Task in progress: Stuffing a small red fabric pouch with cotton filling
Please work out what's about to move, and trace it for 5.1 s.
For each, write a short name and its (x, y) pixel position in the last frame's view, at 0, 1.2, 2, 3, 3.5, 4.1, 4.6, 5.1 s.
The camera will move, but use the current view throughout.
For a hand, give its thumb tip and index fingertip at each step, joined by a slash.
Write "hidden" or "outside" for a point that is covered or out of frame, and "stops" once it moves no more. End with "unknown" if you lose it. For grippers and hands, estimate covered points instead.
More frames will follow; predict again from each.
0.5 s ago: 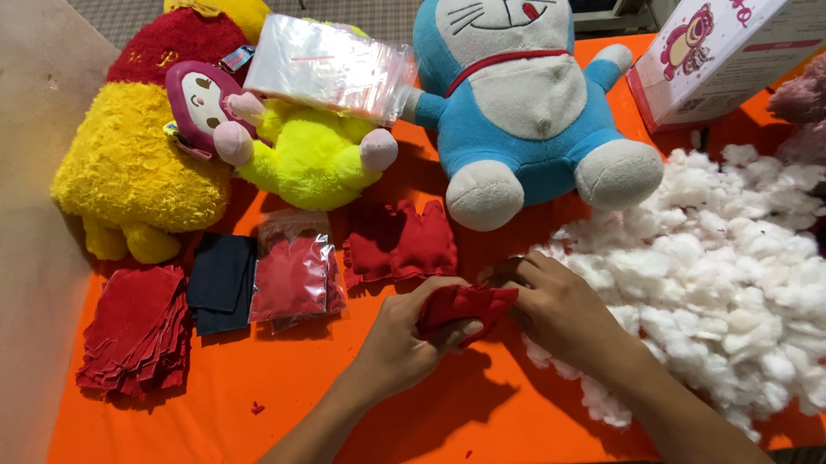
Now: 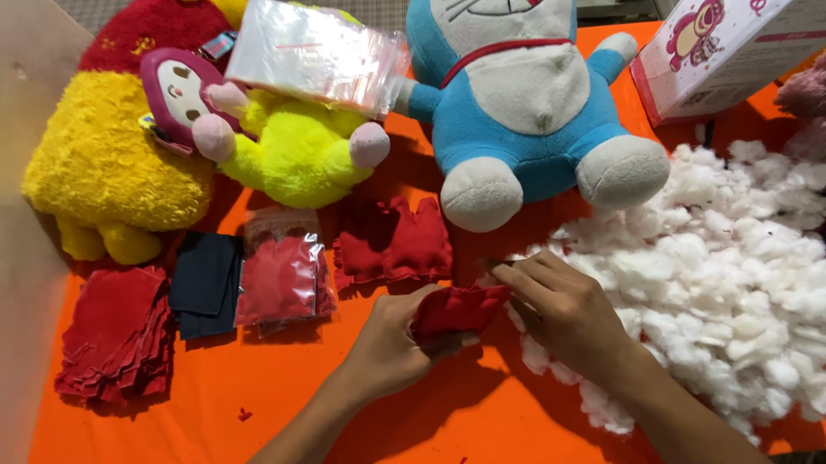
small white cotton tuft: hidden hidden hidden hidden (516, 268) (523, 279) (525, 284) hidden
left hand: (478, 338)/(467, 317) (475, 336)/(470, 304) (474, 334)/(469, 304) (474, 334)/(466, 301) (474, 331)/(468, 303) (475, 335)/(470, 308) (473, 335)/(468, 305) (469, 325)/(463, 288)
right hand: (507, 293)/(493, 272) (514, 295)/(504, 266) (523, 277)/(515, 261) (527, 273)/(517, 256) (518, 276)/(514, 259) (528, 279)/(517, 266) (556, 271)/(528, 256) (534, 287)/(508, 274)

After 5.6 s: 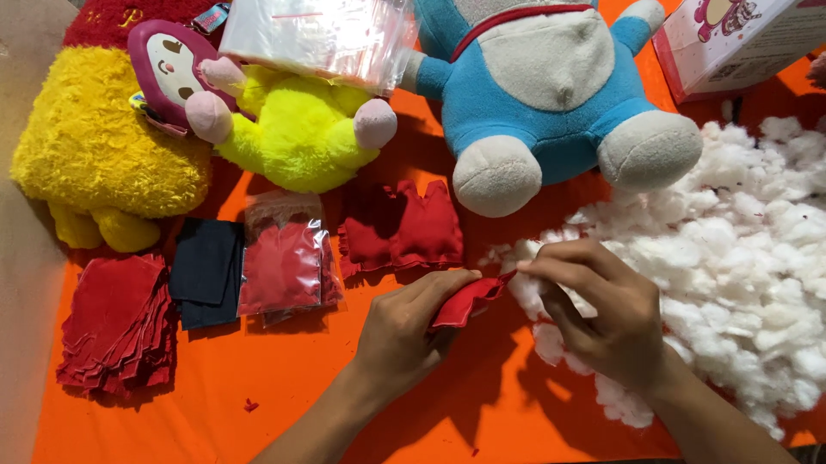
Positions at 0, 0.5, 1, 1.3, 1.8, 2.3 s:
small white cotton tuft: hidden hidden hidden (550, 243) (502, 295) (508, 302)
left hand: (456, 313)/(475, 276) (475, 310)/(474, 277) (477, 316)/(476, 278) (480, 316)/(475, 278) (457, 328)/(477, 287) (475, 326)/(481, 291)
right hand: (543, 281)/(524, 265) (536, 266)/(556, 293) (572, 260)/(580, 254) (587, 254)/(568, 239) (517, 312)/(504, 294) (517, 313)/(514, 283)

